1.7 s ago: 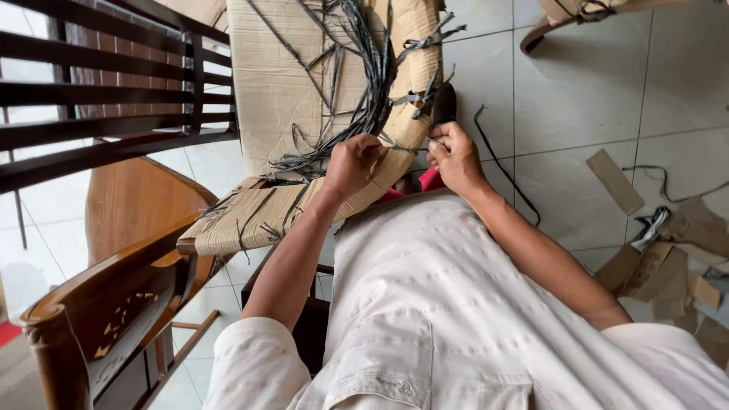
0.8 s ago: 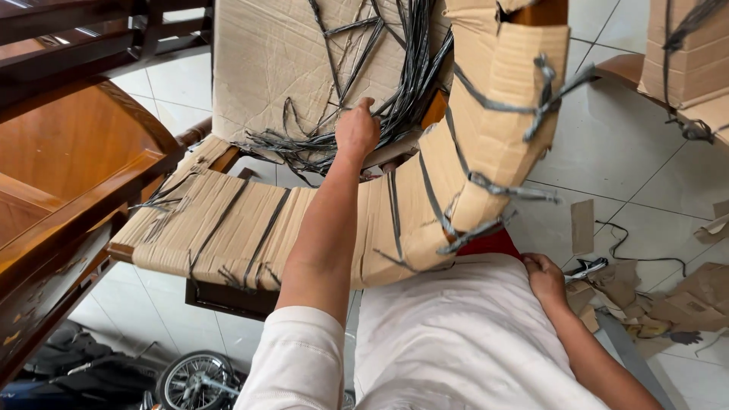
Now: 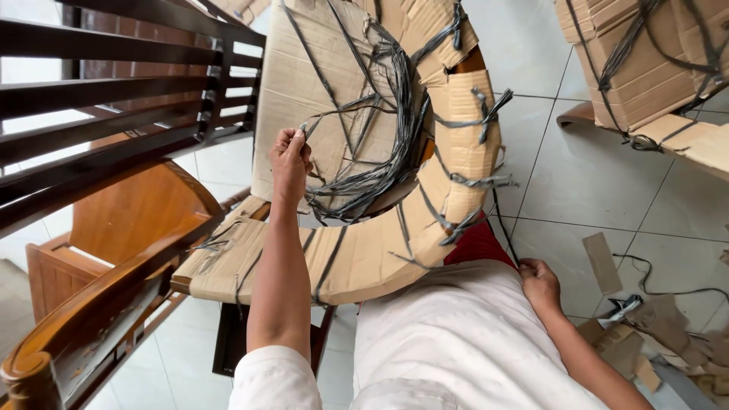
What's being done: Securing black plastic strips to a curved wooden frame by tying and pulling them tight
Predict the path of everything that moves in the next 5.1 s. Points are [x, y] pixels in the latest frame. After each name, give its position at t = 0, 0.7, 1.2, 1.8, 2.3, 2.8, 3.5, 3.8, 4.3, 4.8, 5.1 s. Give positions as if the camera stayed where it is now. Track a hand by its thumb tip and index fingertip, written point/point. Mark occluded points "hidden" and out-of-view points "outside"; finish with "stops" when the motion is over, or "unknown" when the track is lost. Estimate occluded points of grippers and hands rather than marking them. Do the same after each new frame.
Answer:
black plastic strip: [325, 114] [200, 199] [215, 245] [240, 252] [237, 223] [277, 220] [473, 269] [436, 248] [405, 231] [410, 225] [419, 246]
left hand: [299, 134]/[302, 137] [183, 204]/[189, 216] [200, 252]/[208, 257] [215, 249]/[223, 255] [121, 205]/[141, 211] [179, 215]/[150, 202] [326, 185]/[328, 190] [374, 205]/[372, 203] [365, 214]/[364, 211] [359, 207]/[358, 200] [341, 201]/[339, 199]
right hand: [522, 268]/[520, 261] [524, 269]/[529, 262] [290, 250]/[268, 210] [262, 268]/[255, 243] [326, 239]/[333, 252] [353, 229]/[356, 239] [483, 243]/[474, 244] [490, 269]/[484, 268] [405, 239]/[413, 219] [396, 245]/[394, 242] [424, 251]/[419, 251]

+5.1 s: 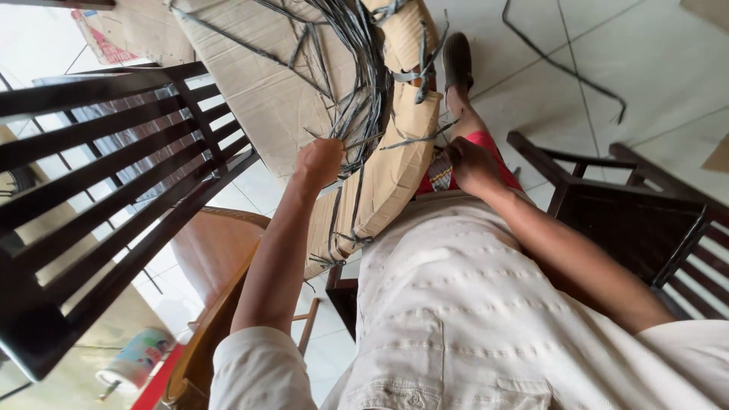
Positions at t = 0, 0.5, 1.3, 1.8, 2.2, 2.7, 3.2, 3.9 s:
black plastic strip: [442, 148] [440, 165] [437, 190] [427, 150] [416, 165] [408, 162] [397, 156] [402, 179]
left hand: [341, 157]/[340, 156] [342, 191]/[337, 205] [463, 218]/[466, 212] [412, 178]/[414, 170] [422, 174]/[426, 171] [406, 157]/[408, 168] [405, 143]/[401, 145] [405, 189]/[390, 174]
right hand: [449, 149]/[447, 153] [471, 165]/[471, 168] [419, 186]/[421, 193] [422, 169]/[417, 175] [418, 184]/[427, 189] [416, 180]/[417, 157] [410, 175]/[403, 171] [406, 180]/[400, 184]

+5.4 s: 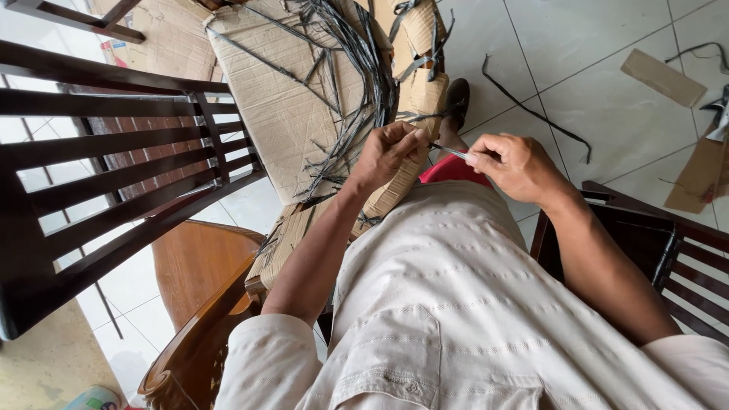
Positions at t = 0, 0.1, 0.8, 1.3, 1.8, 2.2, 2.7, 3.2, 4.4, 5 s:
black plastic strip: [442, 148] [438, 148] [413, 128] [418, 128] [420, 121] [416, 129] [415, 132] [412, 137] [413, 146] [413, 146]
black plastic strip: hidden hidden hidden hidden hidden hidden hidden hidden [349, 132] [297, 108]
left hand: [428, 137]/[429, 145] [432, 149]/[433, 143] [426, 139]/[425, 142] [418, 133]/[411, 111] [420, 141]/[419, 109] [416, 141]/[418, 136] [418, 147]/[417, 149] [403, 156]/[399, 149] [350, 147]/[350, 143] [316, 134]/[321, 141]
right hand: [470, 158]/[472, 168] [455, 151]/[458, 162] [432, 127]/[427, 127] [425, 132]/[426, 128] [426, 138]/[425, 131] [425, 138]/[422, 142] [425, 135]/[427, 137] [460, 122]/[464, 124] [521, 200]/[525, 204] [510, 177]/[509, 179]

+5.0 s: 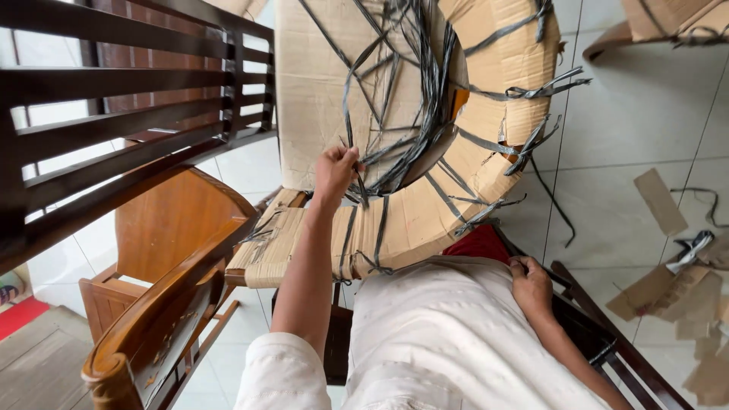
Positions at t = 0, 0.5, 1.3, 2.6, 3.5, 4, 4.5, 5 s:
black plastic strip: [347, 114] [329, 142] [391, 205] [339, 304] [384, 240] [428, 236] [445, 254] [445, 248]
left hand: [355, 148]/[357, 157] [344, 167]/[348, 174] [361, 155]/[376, 158] [368, 191]/[366, 188] [400, 219]/[409, 214] [423, 229]/[420, 224] [444, 253]/[448, 247] [440, 252]/[433, 251]
right hand: [515, 262]/[512, 261] [513, 253]/[510, 246] [471, 287]/[457, 274] [433, 228]/[439, 218] [445, 242]/[444, 251] [446, 259]/[446, 263] [447, 276]/[444, 277] [451, 258]/[452, 248]

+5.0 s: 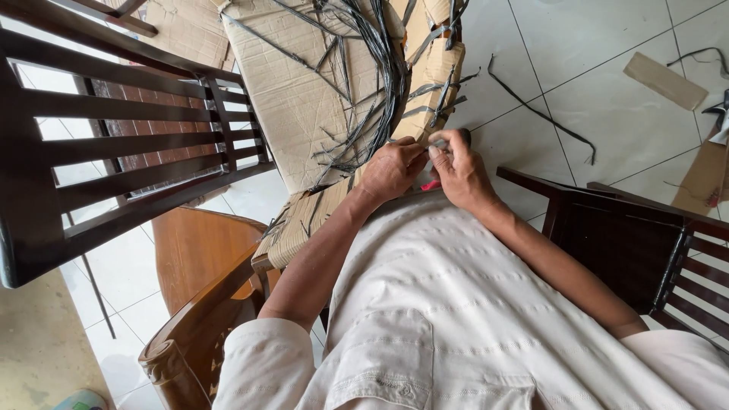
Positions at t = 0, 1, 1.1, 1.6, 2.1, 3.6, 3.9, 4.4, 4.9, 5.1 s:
black plastic strip: [428, 148] [412, 144] [416, 146] [417, 149] [431, 151] [419, 136] [419, 133] [413, 133] [421, 136] [424, 142]
left hand: [427, 157]/[422, 162] [404, 129]/[400, 124] [416, 153]/[409, 145] [398, 151]/[393, 154] [424, 155]/[426, 151] [421, 141]/[422, 143] [422, 138]/[422, 140] [416, 136]/[411, 122] [418, 149]/[415, 117] [417, 148]/[422, 124]
right hand: [433, 149]/[433, 142] [421, 150]/[418, 151] [421, 149]/[417, 152] [441, 151]/[440, 157] [442, 155]/[444, 161] [424, 143]/[424, 139] [428, 141]/[431, 139] [421, 143]/[418, 135] [427, 138]/[426, 136] [427, 143]/[425, 141]

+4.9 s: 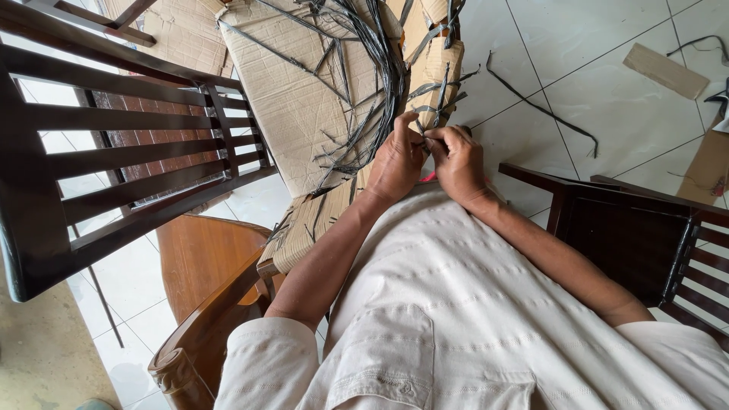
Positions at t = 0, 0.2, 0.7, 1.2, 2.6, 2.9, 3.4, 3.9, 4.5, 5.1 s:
black plastic strip: [421, 136] [425, 142] [419, 139] [420, 139] [406, 147] stops
black plastic strip: hidden hidden hidden hidden hidden [376, 106] [319, 75] [287, 109] [338, 183] [366, 178]
left hand: [419, 149]/[415, 117] [419, 148]/[423, 124] [417, 156]/[418, 144] [415, 154]/[412, 154] [370, 135]/[364, 137] [380, 114]/[373, 115] [317, 105]/[323, 109] [279, 143]/[285, 146] [321, 190]/[329, 190] [360, 183]/[361, 186]
right hand: [428, 138]/[427, 135] [428, 142]/[426, 141] [425, 143]/[422, 147] [429, 139]/[431, 141] [528, 203]/[528, 206] [529, 190]/[531, 196] [528, 170]/[523, 167] [473, 146]/[466, 141] [338, 191]/[334, 172] [373, 170]/[386, 184]

